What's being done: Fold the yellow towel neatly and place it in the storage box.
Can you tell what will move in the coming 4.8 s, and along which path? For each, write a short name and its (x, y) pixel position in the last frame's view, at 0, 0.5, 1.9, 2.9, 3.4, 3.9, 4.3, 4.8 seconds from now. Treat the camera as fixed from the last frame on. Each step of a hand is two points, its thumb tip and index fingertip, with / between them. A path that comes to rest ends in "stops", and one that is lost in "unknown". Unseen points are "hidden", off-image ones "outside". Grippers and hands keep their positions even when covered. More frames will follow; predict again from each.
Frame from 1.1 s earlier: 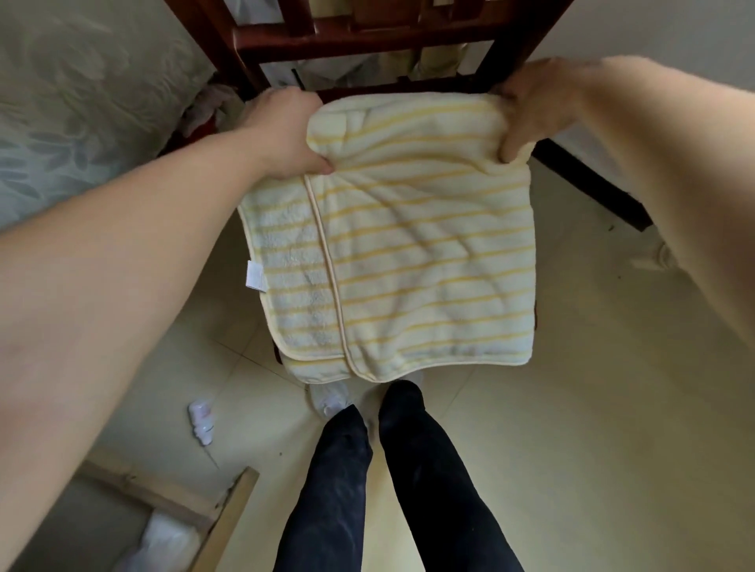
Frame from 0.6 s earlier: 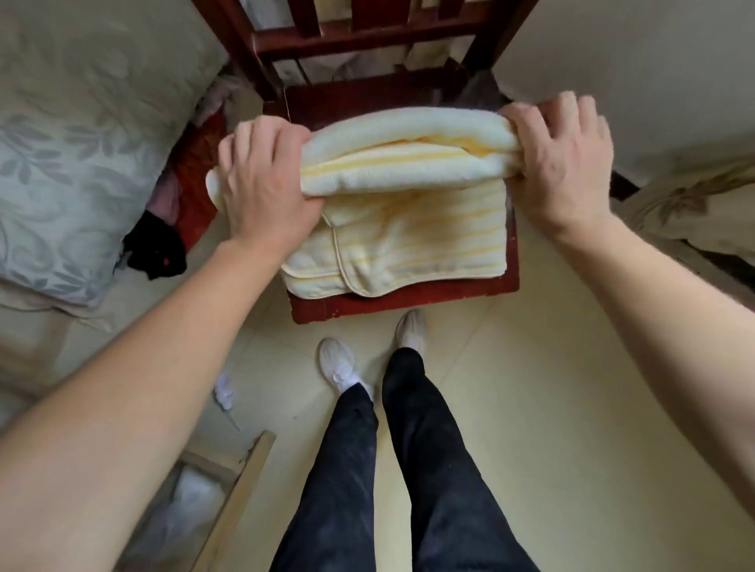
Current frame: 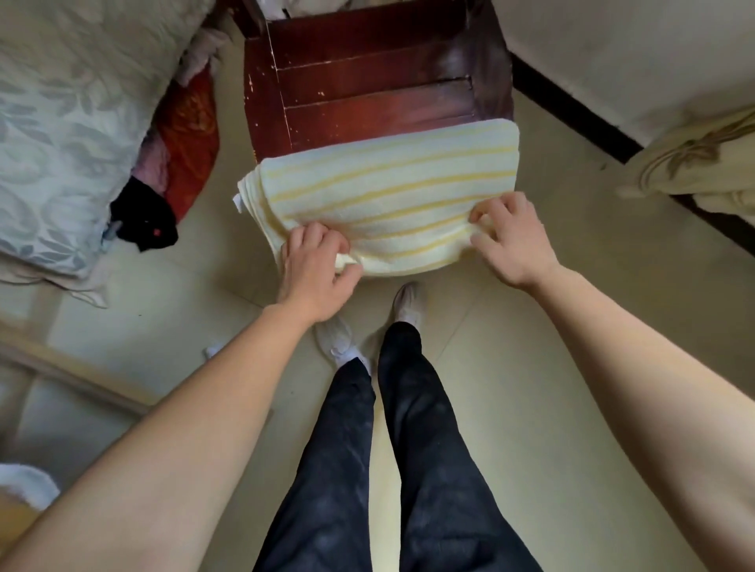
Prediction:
yellow striped towel: (383, 198) (385, 192) hidden hidden outside outside outside outside
left hand: (358, 264)/(344, 250) (330, 169)/(269, 174) unknown
right hand: (472, 234)/(472, 226) (444, 170)/(472, 166) unknown

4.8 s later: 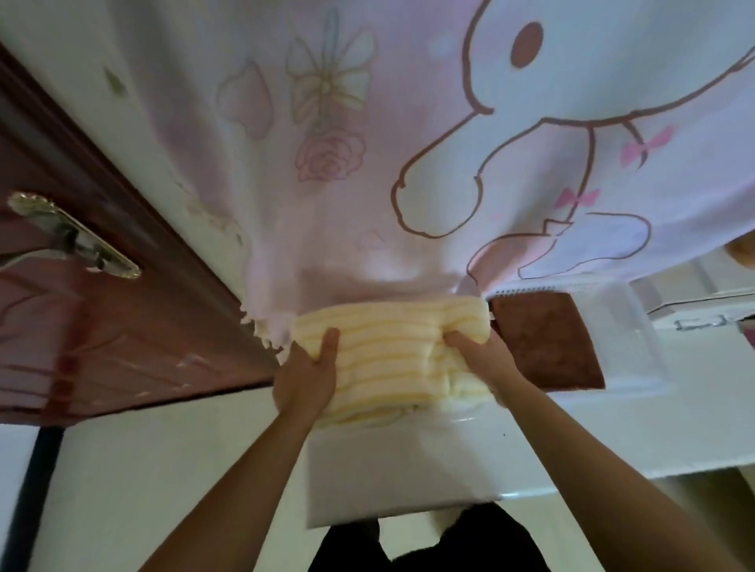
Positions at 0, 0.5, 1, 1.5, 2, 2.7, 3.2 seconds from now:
yellow striped towel: (392, 360) (385, 362) (391, 371) (384, 372) (376, 372) (384, 363) (390, 355)
white plastic storage basket: (395, 377) (395, 377) (391, 376) (384, 381) (379, 376) (389, 364) (392, 356)
left hand: (330, 327)/(295, 333) (324, 333)/(317, 344) (340, 337)/(307, 313) (372, 400)/(330, 333) (327, 417)/(322, 345) (348, 407)/(330, 338) (361, 394)/(325, 334)
right hand: (444, 335)/(449, 334) (429, 341)/(439, 347) (420, 340)/(464, 356) (418, 347)/(451, 349) (429, 358)/(410, 312) (436, 384)/(435, 315) (436, 388)/(436, 315)

